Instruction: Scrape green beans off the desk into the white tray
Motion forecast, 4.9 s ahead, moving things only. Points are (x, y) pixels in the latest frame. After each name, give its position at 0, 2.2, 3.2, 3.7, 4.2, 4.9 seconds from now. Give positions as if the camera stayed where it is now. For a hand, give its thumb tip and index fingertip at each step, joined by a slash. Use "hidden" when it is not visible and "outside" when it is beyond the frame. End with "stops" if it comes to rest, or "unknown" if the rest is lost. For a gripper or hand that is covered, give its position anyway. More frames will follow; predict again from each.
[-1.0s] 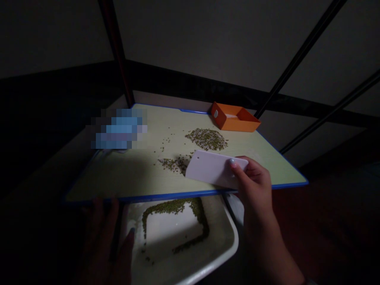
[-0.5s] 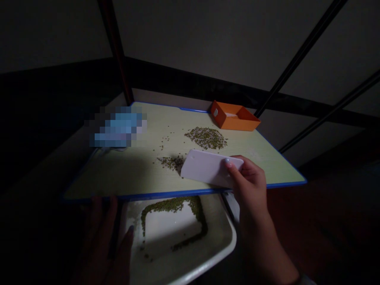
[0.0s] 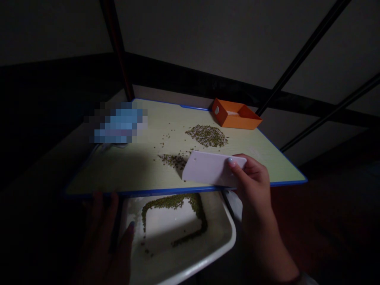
white plastic scraper: (213, 169) (197, 193) (211, 176) (207, 170) (210, 172) (206, 171)
right hand: (227, 161)/(227, 169) (213, 223)/(198, 198) (225, 189)/(217, 181) (221, 181)/(213, 175) (225, 175)/(218, 176) (222, 172)/(217, 176)

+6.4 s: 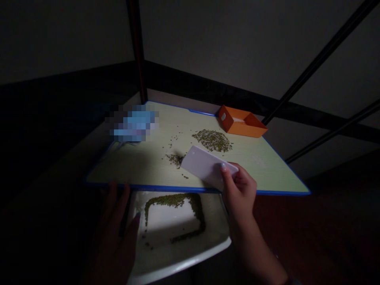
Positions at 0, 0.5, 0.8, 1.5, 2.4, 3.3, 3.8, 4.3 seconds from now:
white plastic scraper: (208, 168) (207, 169) (204, 167) (204, 170) (207, 177) (207, 177) (201, 173) (202, 178)
right hand: (221, 167)/(217, 171) (221, 167)/(217, 172) (218, 166)/(214, 170) (219, 166)/(217, 174) (223, 173)/(221, 182) (221, 173)/(221, 180) (216, 170)/(215, 177) (218, 174)/(216, 179)

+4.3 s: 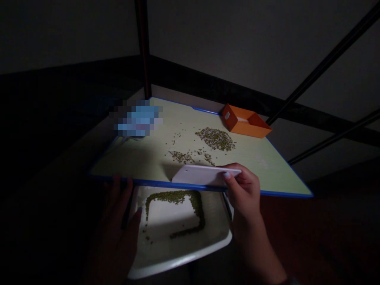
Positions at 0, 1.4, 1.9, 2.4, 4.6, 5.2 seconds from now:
white plastic scraper: (205, 175) (206, 169) (247, 159) (245, 165) (248, 172) (245, 173)
right hand: (221, 172)/(219, 177) (214, 190)/(206, 174) (259, 168)/(251, 164) (259, 166)/(253, 169) (262, 173)/(256, 177) (259, 173)/(252, 177)

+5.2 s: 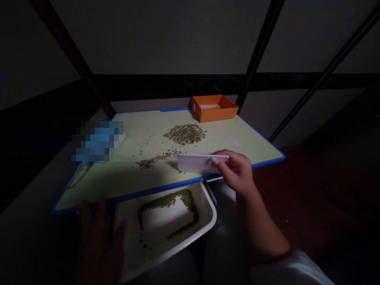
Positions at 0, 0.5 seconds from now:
white plastic scraper: (201, 163) (194, 169)
right hand: (213, 160)/(210, 164) (205, 164)/(204, 169)

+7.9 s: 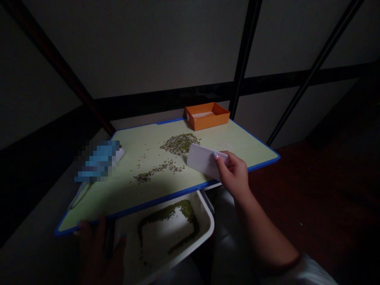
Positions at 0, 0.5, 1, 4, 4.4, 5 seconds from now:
white plastic scraper: (206, 161) (209, 157) (207, 158) (201, 168) (193, 178) (184, 183)
right hand: (216, 156)/(213, 163) (218, 152)/(216, 156) (217, 152)/(215, 157) (212, 170)/(204, 171) (204, 181)/(194, 181) (198, 188)/(186, 188)

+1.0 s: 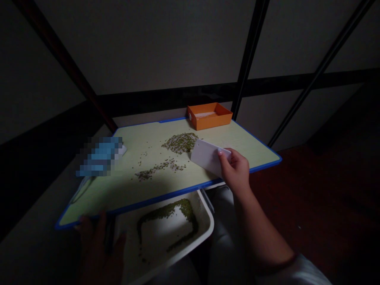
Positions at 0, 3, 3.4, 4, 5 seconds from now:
white plastic scraper: (209, 158) (203, 167) (194, 177) (186, 181) (183, 174)
right hand: (219, 152)/(217, 156) (214, 169)/(206, 170) (206, 180)/(195, 180) (200, 187)/(188, 187) (196, 178)/(186, 178)

